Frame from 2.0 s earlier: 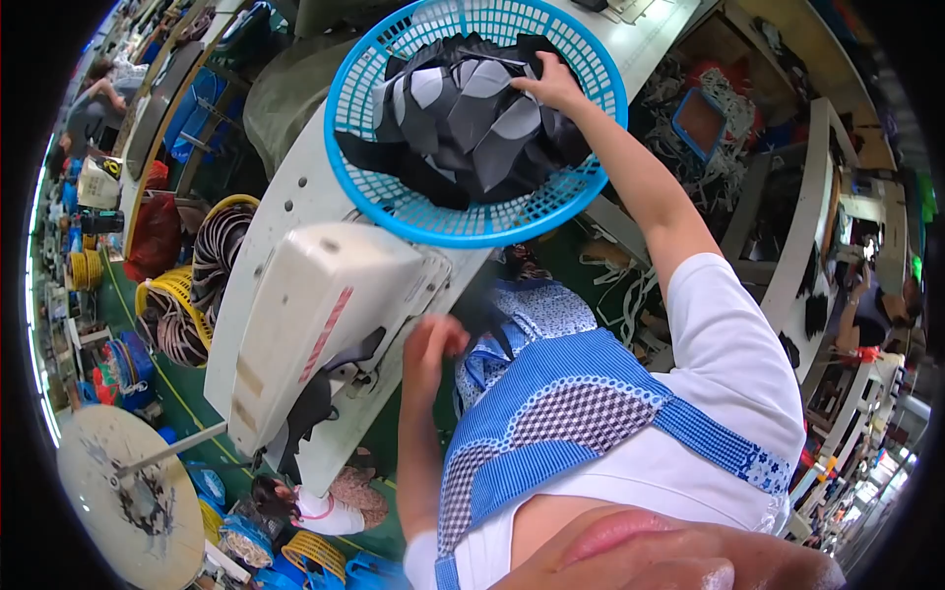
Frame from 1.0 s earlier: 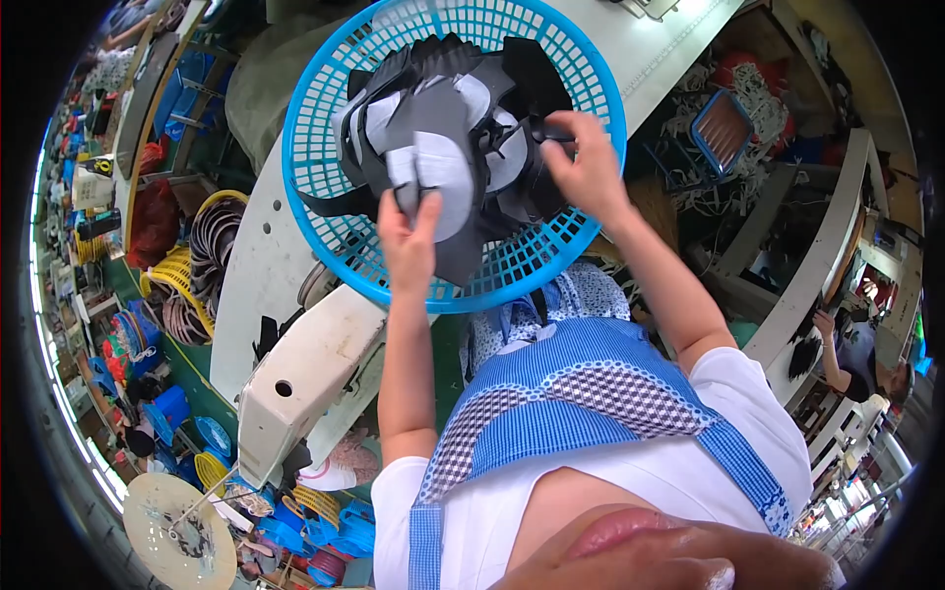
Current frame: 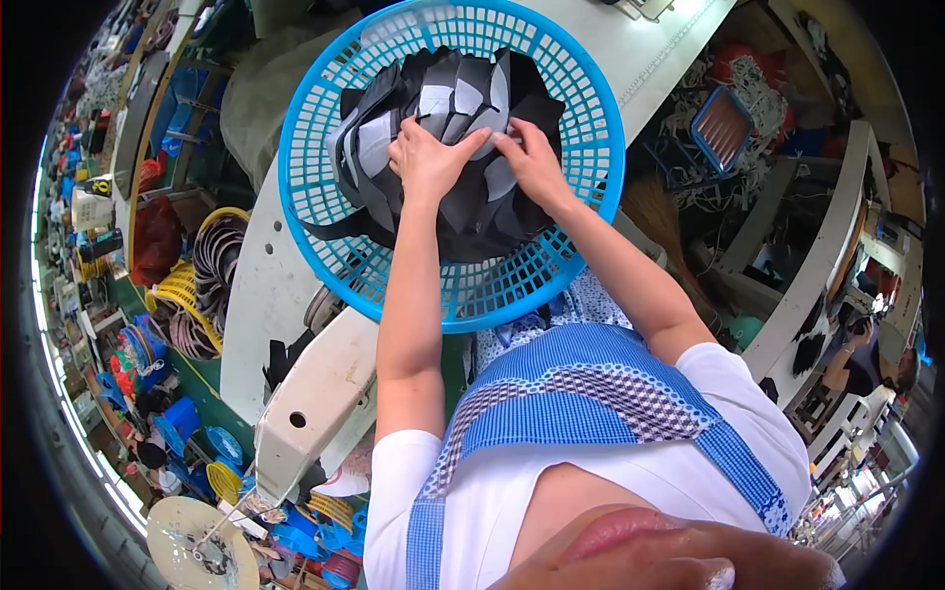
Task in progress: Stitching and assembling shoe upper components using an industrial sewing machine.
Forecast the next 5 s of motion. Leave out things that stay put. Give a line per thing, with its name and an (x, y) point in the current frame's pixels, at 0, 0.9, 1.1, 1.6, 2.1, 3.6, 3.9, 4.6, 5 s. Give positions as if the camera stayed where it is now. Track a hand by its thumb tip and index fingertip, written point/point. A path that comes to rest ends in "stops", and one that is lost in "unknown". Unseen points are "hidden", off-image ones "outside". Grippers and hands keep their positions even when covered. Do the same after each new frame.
stack of black and grey shoe uppers: (465, 155) (415, 151) (429, 159) (430, 213) (325, 356) (360, 296) (379, 277) (398, 276) (384, 267)
bunch of black and grey shoe uppers: hidden hidden hidden hidden (517, 192) (516, 147) (515, 141) (483, 150) (477, 149)
left hand: (481, 133)/(407, 118) (455, 203)/(405, 169) (471, 214)/(416, 181) (461, 305)/(389, 255) (413, 448)/(337, 404) (396, 388)/(353, 335) (397, 362)/(365, 312) (414, 355)/(377, 313) (409, 337)/(368, 302)
right hand: (494, 146)/(514, 116) (506, 83)/(519, 68) (493, 104)/(500, 75) (499, 194)/(490, 190) (551, 350)/(531, 312) (533, 127)/(524, 127) (532, 137)/(556, 110) (491, 117)/(505, 132) (476, 163)/(507, 130)

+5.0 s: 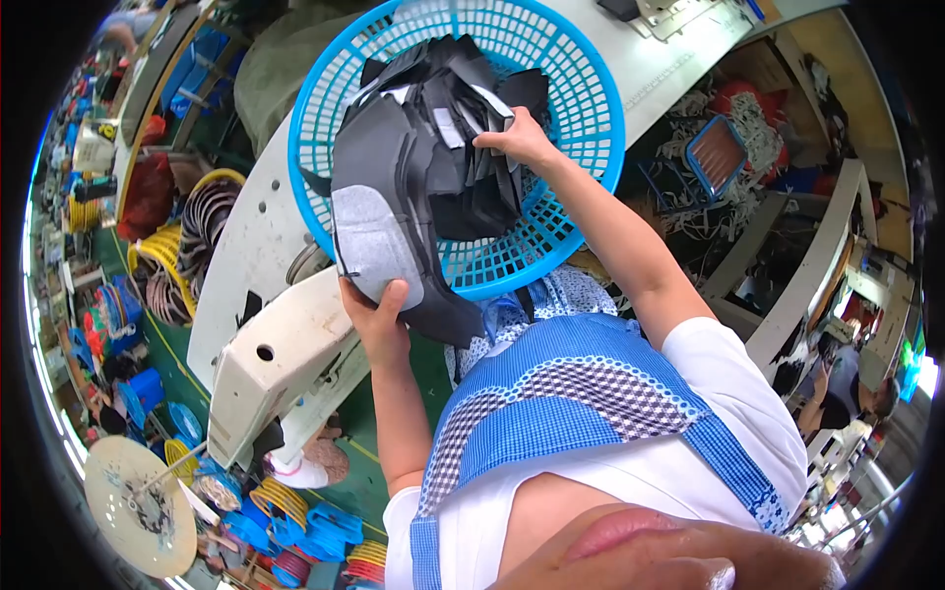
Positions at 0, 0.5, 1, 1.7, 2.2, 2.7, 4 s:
stack of black and grey shoe uppers: (384, 214) (414, 161) (392, 240) (362, 487) (356, 496) (346, 503) (336, 488)
bunch of black and grey shoe uppers: (487, 125) (577, 130) hidden hidden hidden hidden hidden
left hand: (398, 285)/(360, 252) (458, 200)/(385, 170) (437, 339)/(369, 258) (347, 502)/(352, 452) (368, 520)/(352, 480) (354, 515)/(332, 486) (329, 489)/(324, 476)
right hand: (483, 143)/(514, 120) (569, 163)/(546, 115) (490, 313)/(461, 211) (396, 532)/(331, 479) (374, 497)/(332, 468) (369, 489)/(316, 489) outside

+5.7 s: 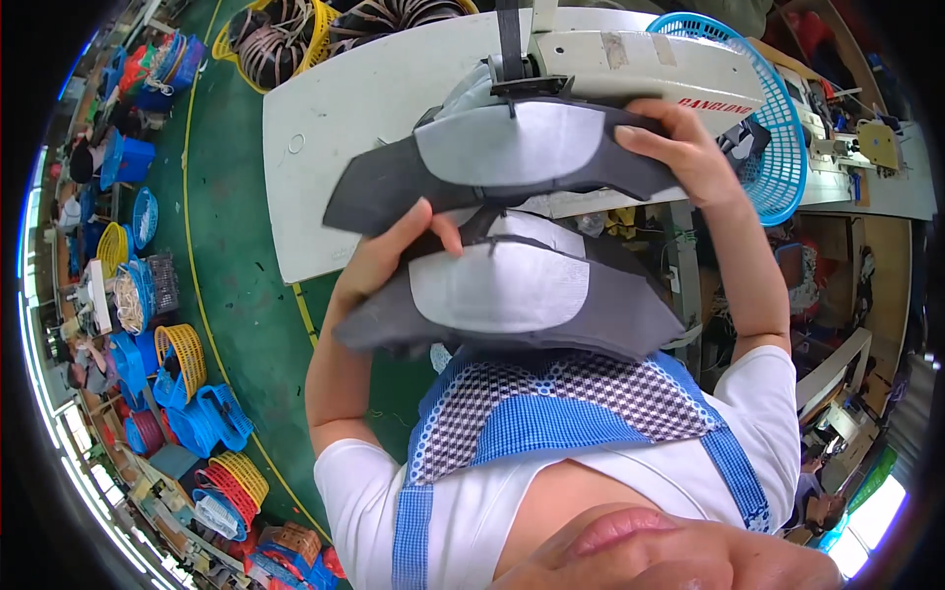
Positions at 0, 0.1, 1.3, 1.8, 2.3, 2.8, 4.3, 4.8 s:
stack of black and grey shoe uppers: (502, 298) (502, 267) (519, 319) (458, 249) (476, 279) (451, 273) (458, 247) (483, 277)
black shoe upper with grey patch: (509, 147) (511, 143) (511, 119) hidden hidden hidden hidden hidden
black shoe upper with grey patch: hidden hidden (567, 214) (512, 142) (511, 121) (511, 121) hidden hidden
black shoe upper with grey patch: hidden hidden hidden hidden (482, 268) (513, 183) hidden hidden
black shoe upper with grey patch: hidden hidden hidden hidden hidden hidden (513, 150) (515, 127)
left hand: (435, 204)/(461, 247) (440, 187)/(462, 236) (455, 311)/(464, 217) (399, 190)/(418, 156) (423, 273)/(432, 231) (414, 219)/(416, 193) (408, 173)/(428, 162) (443, 276)/(466, 216)
right hand: (616, 157)/(605, 142) (614, 128)/(602, 118) (650, 167)/(653, 145) (603, 128)/(593, 118) (576, 276)/(558, 220) (632, 168)/(629, 151) (623, 127)/(611, 111) (591, 247)/(571, 202)

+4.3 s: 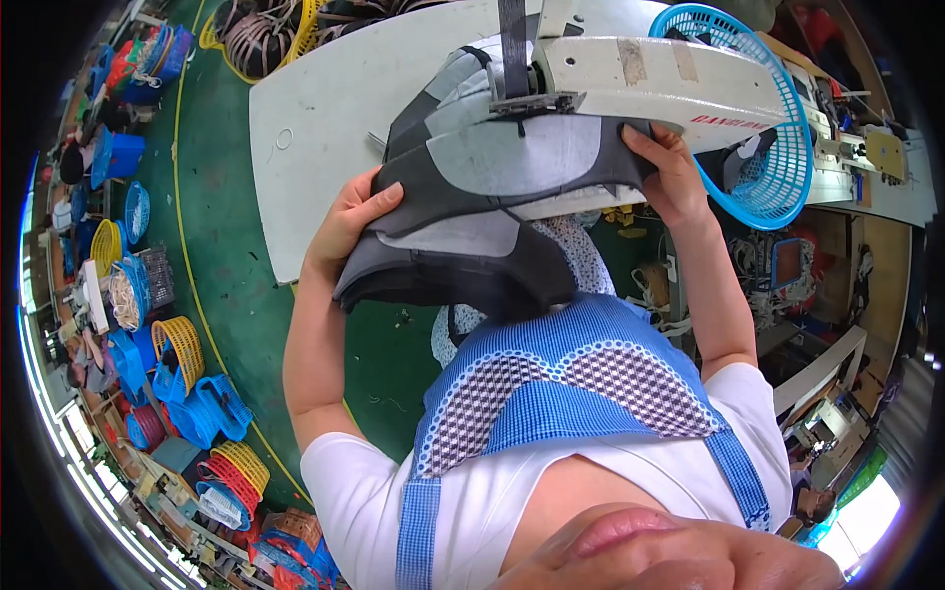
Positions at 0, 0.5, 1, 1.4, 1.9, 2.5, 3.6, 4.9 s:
stack of black and grey shoe uppers: (455, 263) (481, 304) (467, 325) (459, 266) (477, 282) (451, 265) (450, 262) (418, 303)
black shoe upper with grey patch: (514, 162) (516, 139) (516, 139) hidden hidden hidden hidden hidden
black shoe upper with grey patch: hidden (488, 294) (545, 265) (514, 163) (511, 137) hidden hidden hidden
black shoe upper with grey patch: hidden hidden hidden hidden (483, 262) (510, 159) hidden hidden
black shoe upper with grey patch: hidden hidden hidden hidden hidden hidden (514, 163) (353, 284)
left hand: (400, 186)/(422, 170) (440, 305)/(463, 237) (446, 303)/(462, 248) (396, 191)/(415, 176) (431, 289)/(442, 232) (404, 185)/(420, 174) (412, 180)/(427, 171) (387, 296)/(393, 260)
right hand: (632, 135)/(619, 116) (594, 273)/(574, 219) (657, 245)/(658, 225) (622, 140)/(609, 118) (579, 270)/(564, 223) (623, 131)/(615, 115) (622, 136)/(612, 117) (602, 139)/(560, 128)

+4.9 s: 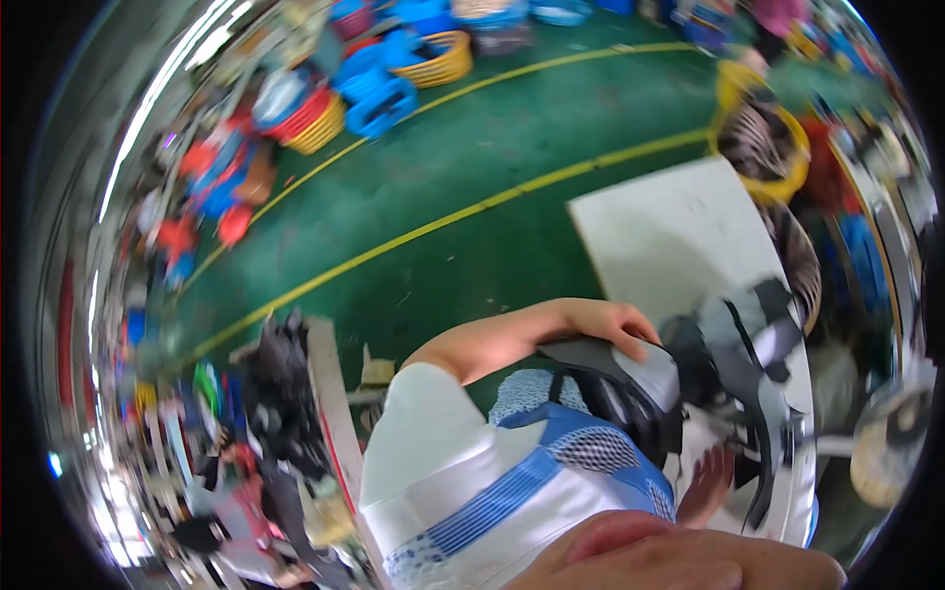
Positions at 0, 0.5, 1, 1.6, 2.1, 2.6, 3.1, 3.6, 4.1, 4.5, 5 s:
stack of black and grey shoe uppers: (628, 383) (596, 376) (599, 385) (673, 454) (685, 436) (676, 415) (662, 457) (675, 413) (672, 461) (660, 438) (680, 417)
black shoe upper with grey patch: hidden hidden hidden (710, 456) (747, 478) (748, 435) (769, 444) hidden hidden hidden hidden
black shoe upper with grey patch: hidden hidden hidden hidden hidden hidden (710, 475) (747, 439) (770, 443) (770, 443) hidden
black shoe upper with grey patch: hidden hidden hidden hidden hidden hidden hidden hidden (687, 456) (694, 479) (744, 441)
left hand: (641, 361)/(656, 356) (609, 354)/(628, 343) (601, 368)/(617, 353) (696, 433)/(692, 414) (725, 415)/(724, 410) (735, 375)/(730, 378) (687, 437)/(706, 426) (737, 377)/(729, 379) (695, 426)/(705, 421) (674, 440)/(697, 423) (738, 376)/(728, 382)
right hand: (735, 486)/(735, 455) (737, 433)/(736, 407) (754, 470)/(755, 460) (695, 496)/(680, 492) (731, 537)/(739, 527) (753, 505)/(756, 492) (704, 528)/(714, 521) (752, 506)/(757, 492) (666, 508)/(679, 471) (693, 538)/(704, 528) (748, 506)/(753, 493)

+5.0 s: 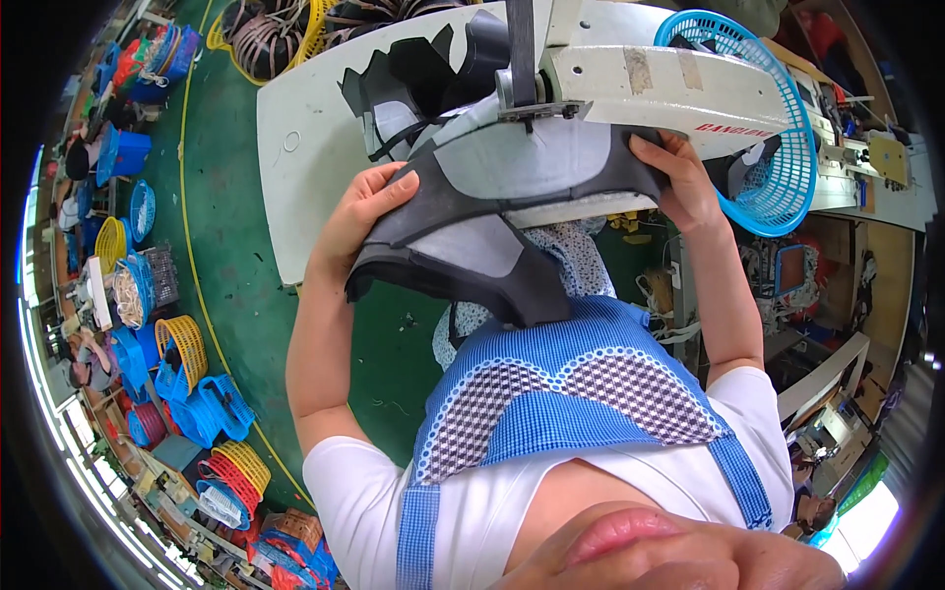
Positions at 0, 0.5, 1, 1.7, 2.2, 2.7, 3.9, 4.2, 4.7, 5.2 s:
stack of black and grey shoe uppers: (461, 263) (491, 297) (457, 264) (467, 330) (462, 257) (457, 339) (526, 178) (524, 168) hidden hidden
black shoe upper with grey patch: (520, 162) (523, 133) hidden hidden hidden hidden hidden hidden hidden hidden
black shoe upper with grey patch: hidden (500, 288) (528, 172) (519, 132) hidden hidden hidden hidden hidden hidden
black shoe upper with grey patch: hidden hidden hidden (503, 282) (520, 160) (511, 137) hidden hidden hidden hidden
left hand: (418, 177)/(433, 180) (444, 314)/(464, 239) (425, 202)/(431, 197) (445, 308)/(459, 245) (416, 175)/(438, 172) (444, 327)/(457, 274) (466, 164)/(448, 137) (455, 146)/(431, 140) (298, 214)/(297, 205) (686, 233)/(678, 218)
right hand: (635, 147)/(620, 130) (600, 287)/(575, 235) (659, 157)/(644, 153) (616, 265)/(609, 239) (640, 141)/(623, 127) (625, 263)/(630, 241) (666, 153)/(652, 139) (643, 141)/(626, 131) (733, 229)/(716, 224) (708, 85)/(731, 89)

